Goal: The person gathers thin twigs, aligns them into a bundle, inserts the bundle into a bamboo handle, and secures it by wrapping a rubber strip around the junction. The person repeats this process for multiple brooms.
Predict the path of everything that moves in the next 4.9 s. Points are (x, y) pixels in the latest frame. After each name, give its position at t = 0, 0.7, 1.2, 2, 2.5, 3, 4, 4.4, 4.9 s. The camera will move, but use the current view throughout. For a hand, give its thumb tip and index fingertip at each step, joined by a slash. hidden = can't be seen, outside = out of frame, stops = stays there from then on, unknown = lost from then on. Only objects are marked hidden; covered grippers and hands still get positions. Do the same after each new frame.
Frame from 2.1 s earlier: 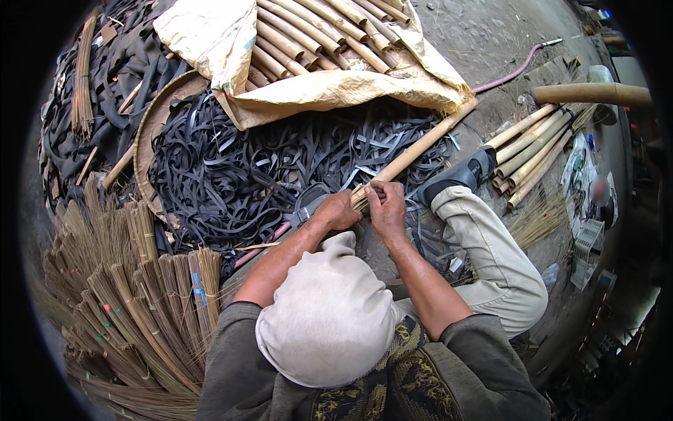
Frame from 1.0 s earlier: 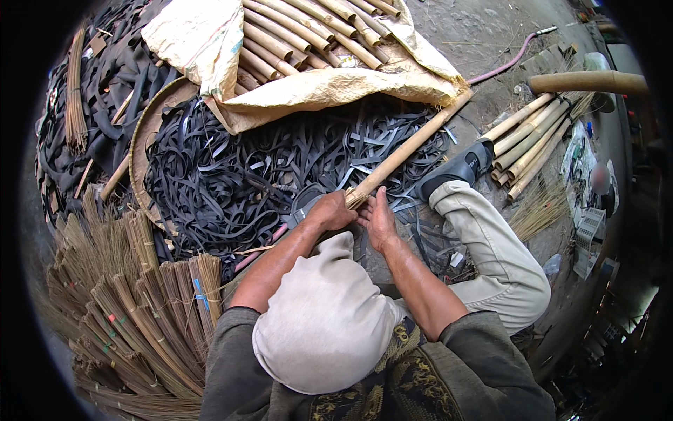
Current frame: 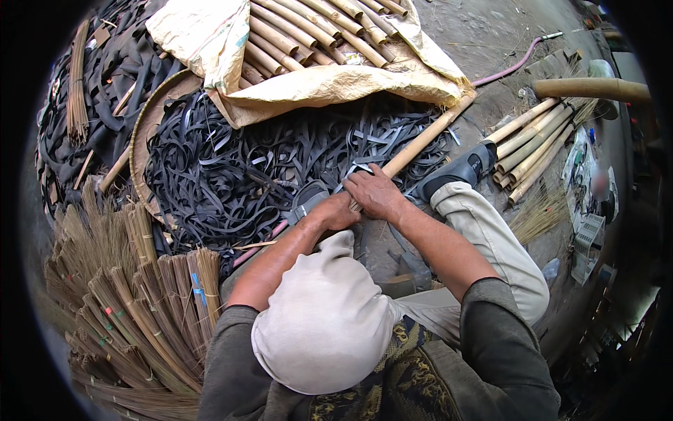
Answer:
twig broom with bamboo handle: (401, 160) (399, 160) (394, 162) (378, 178) (389, 167) (378, 168) (389, 161) (389, 160) (382, 162)
black rubber strip: hidden hidden hidden (266, 182) (264, 177) (389, 183) (345, 207) stops
left hand: (357, 219)/(350, 207) (355, 218)/(347, 206) (348, 213)/(342, 211) (348, 210)/(343, 201) (345, 211)/(345, 206) (339, 207)/(336, 200) (333, 202)/(320, 181) (331, 203)/(319, 178) (338, 205)/(330, 200)
right hand: (359, 199)/(347, 181) (357, 198)/(357, 194) (353, 198)/(352, 193) (273, 187)/(278, 181) (259, 165)/(260, 167) (591, 167)/(548, 119) (344, 185)/(348, 203) (344, 186)/(350, 200) (357, 221)/(357, 236)

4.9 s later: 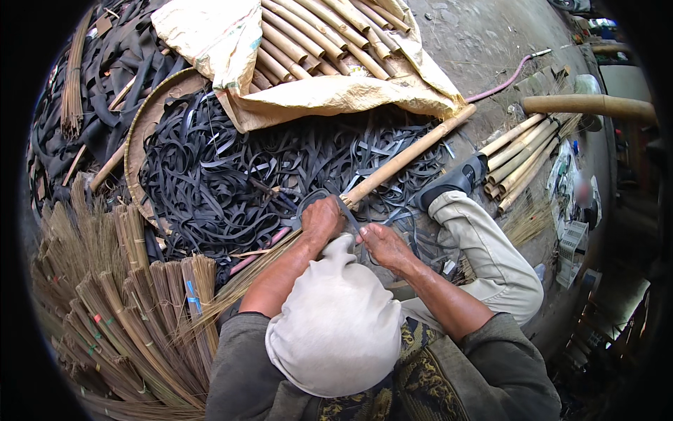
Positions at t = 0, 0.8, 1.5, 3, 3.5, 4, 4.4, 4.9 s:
twig broom with bamboo handle: (383, 173) (414, 193) (411, 177) (427, 181) (419, 170) (402, 188) (401, 186) (391, 168)
black rubber strip: (349, 216) (356, 227) (349, 207) (369, 213) (359, 207) (365, 214) stops
left hand: (340, 213)/(332, 209) (376, 251)/(366, 250) (349, 222)/(341, 212) (391, 238)/(372, 235) (365, 221)/(356, 216) (369, 226)/(350, 211) (363, 222)/(346, 214) (357, 208)/(347, 202)
right hand: (361, 229)/(360, 243) (360, 213)/(362, 206) (343, 177)/(347, 200) (368, 198)/(367, 186) (344, 189)/(357, 200) (378, 228)/(375, 238) (377, 217)/(371, 230) (383, 258)/(385, 267)

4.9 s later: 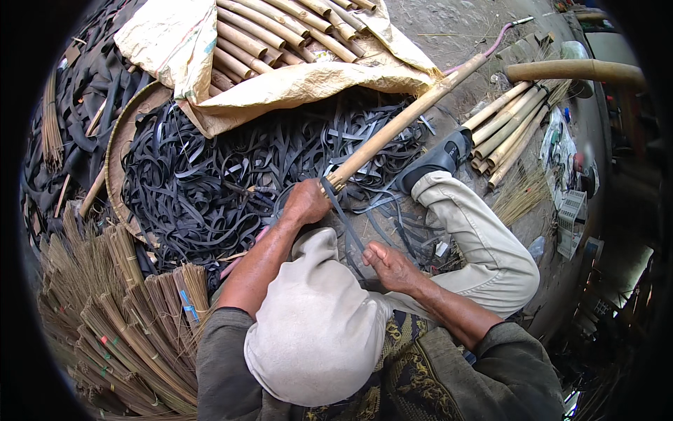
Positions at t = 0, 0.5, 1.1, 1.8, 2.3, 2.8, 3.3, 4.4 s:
twig broom with bamboo handle: (366, 153) (401, 184) (396, 160) (380, 175) (378, 174) (376, 167) (376, 156) (378, 164)
black rubber strip: (338, 205) (348, 217) (335, 204) (346, 207) (343, 204) (342, 203) (338, 200) (338, 198)
left hand: (334, 199)/(324, 194) (358, 242)/(347, 239) (336, 218)/(325, 206) (348, 215)/(333, 208) (345, 208)/(331, 209) (339, 208)/(328, 206) (341, 217)/(335, 206) (339, 210)/(323, 196)
right hand: (364, 250)/(368, 259) (353, 202)/(351, 194) (324, 185)/(341, 184) (358, 213)/(354, 226) (353, 208)/(348, 218) (363, 233)/(362, 247) (381, 233)/(383, 239) (348, 199)/(344, 210)

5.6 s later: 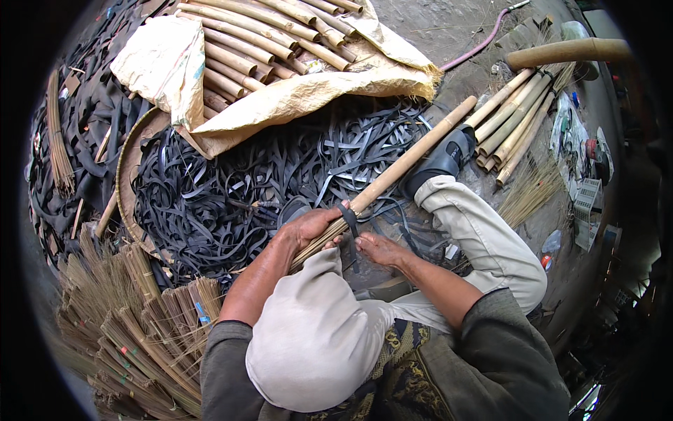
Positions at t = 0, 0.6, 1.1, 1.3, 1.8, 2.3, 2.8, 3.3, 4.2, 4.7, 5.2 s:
twig broom with bamboo handle: (384, 180) (404, 165) (400, 167) (389, 175) (385, 181) (384, 184) (382, 184) (395, 172) (324, 139) (402, 88) (588, 228)
black rubber strip: (348, 217) (346, 213) (349, 215) (350, 212) (348, 210) (345, 208) (345, 209) (344, 209) (233, 165) (316, 42) (627, 210)
left hand: (347, 201)/(350, 227) (355, 220)/(340, 213) (354, 223)/(336, 210) (354, 222)/(336, 213) (355, 215)/(340, 212) (350, 214)/(342, 216) (351, 216)/(343, 218) (353, 231)/(347, 227) (249, 199)/(235, 155) (386, 224)/(553, 123) (287, 198)/(296, 152)
right hand: (358, 238)/(362, 248) (352, 192)/(349, 179) (346, 205)/(352, 201) (356, 216)/(364, 217) (357, 225)/(359, 223) (353, 223)/(360, 217) (361, 217)/(367, 211) (354, 207)/(347, 197) (474, 153)/(499, 109) (525, 213)/(533, 213) (489, 233)/(482, 237)

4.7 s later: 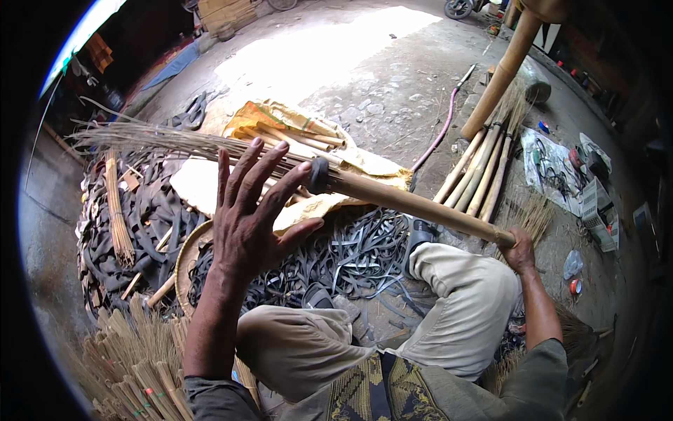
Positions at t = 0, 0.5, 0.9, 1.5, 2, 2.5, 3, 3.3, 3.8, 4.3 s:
twig broom with bamboo handle: (373, 192) (578, 219) (517, 200) (501, 185) stops
black rubber strip: (319, 175) (610, 173) (531, 161) (512, 140) stops
left hand: (307, 219)/(305, 168) (289, 240)/(291, 218) (279, 243)/(279, 225) (277, 238)/(275, 222) (258, 234)/(260, 225) (267, 239)/(264, 230) (268, 238)/(267, 230) (267, 238)/(265, 230) (264, 242)/(262, 233) (274, 240)/(269, 231)
right hand: (499, 243)/(507, 239) (484, 279)/(481, 286) (469, 260)/(472, 269) (466, 224)/(478, 225) (490, 297)/(496, 302) (488, 288)/(497, 297) (488, 292)/(495, 297) (503, 288)/(507, 293) (496, 293)/(498, 299) (486, 299)/(491, 303)

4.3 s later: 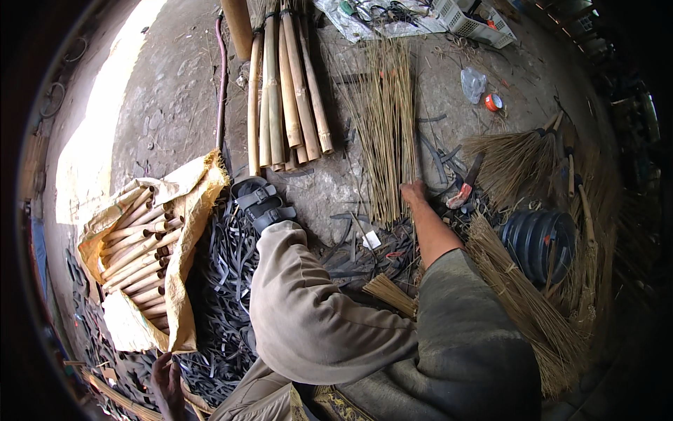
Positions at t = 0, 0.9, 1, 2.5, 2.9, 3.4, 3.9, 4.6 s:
bundle of thin twigs: (407, 126) (460, 113) (463, 105) (228, 25) (36, 190) (90, 379) (103, 360) (107, 348)
left hand: (174, 365)/(169, 355) (176, 367)/(169, 356) (176, 367)/(169, 356) (290, 232)/(237, 172) (136, 252)/(130, 224) (87, 386)/(110, 396) (126, 322)/(148, 306) (171, 310)/(181, 292)
right hand: (401, 184)/(412, 181) (422, 158)/(431, 155) (423, 157)/(430, 156) (283, 174)/(282, 159) unknown

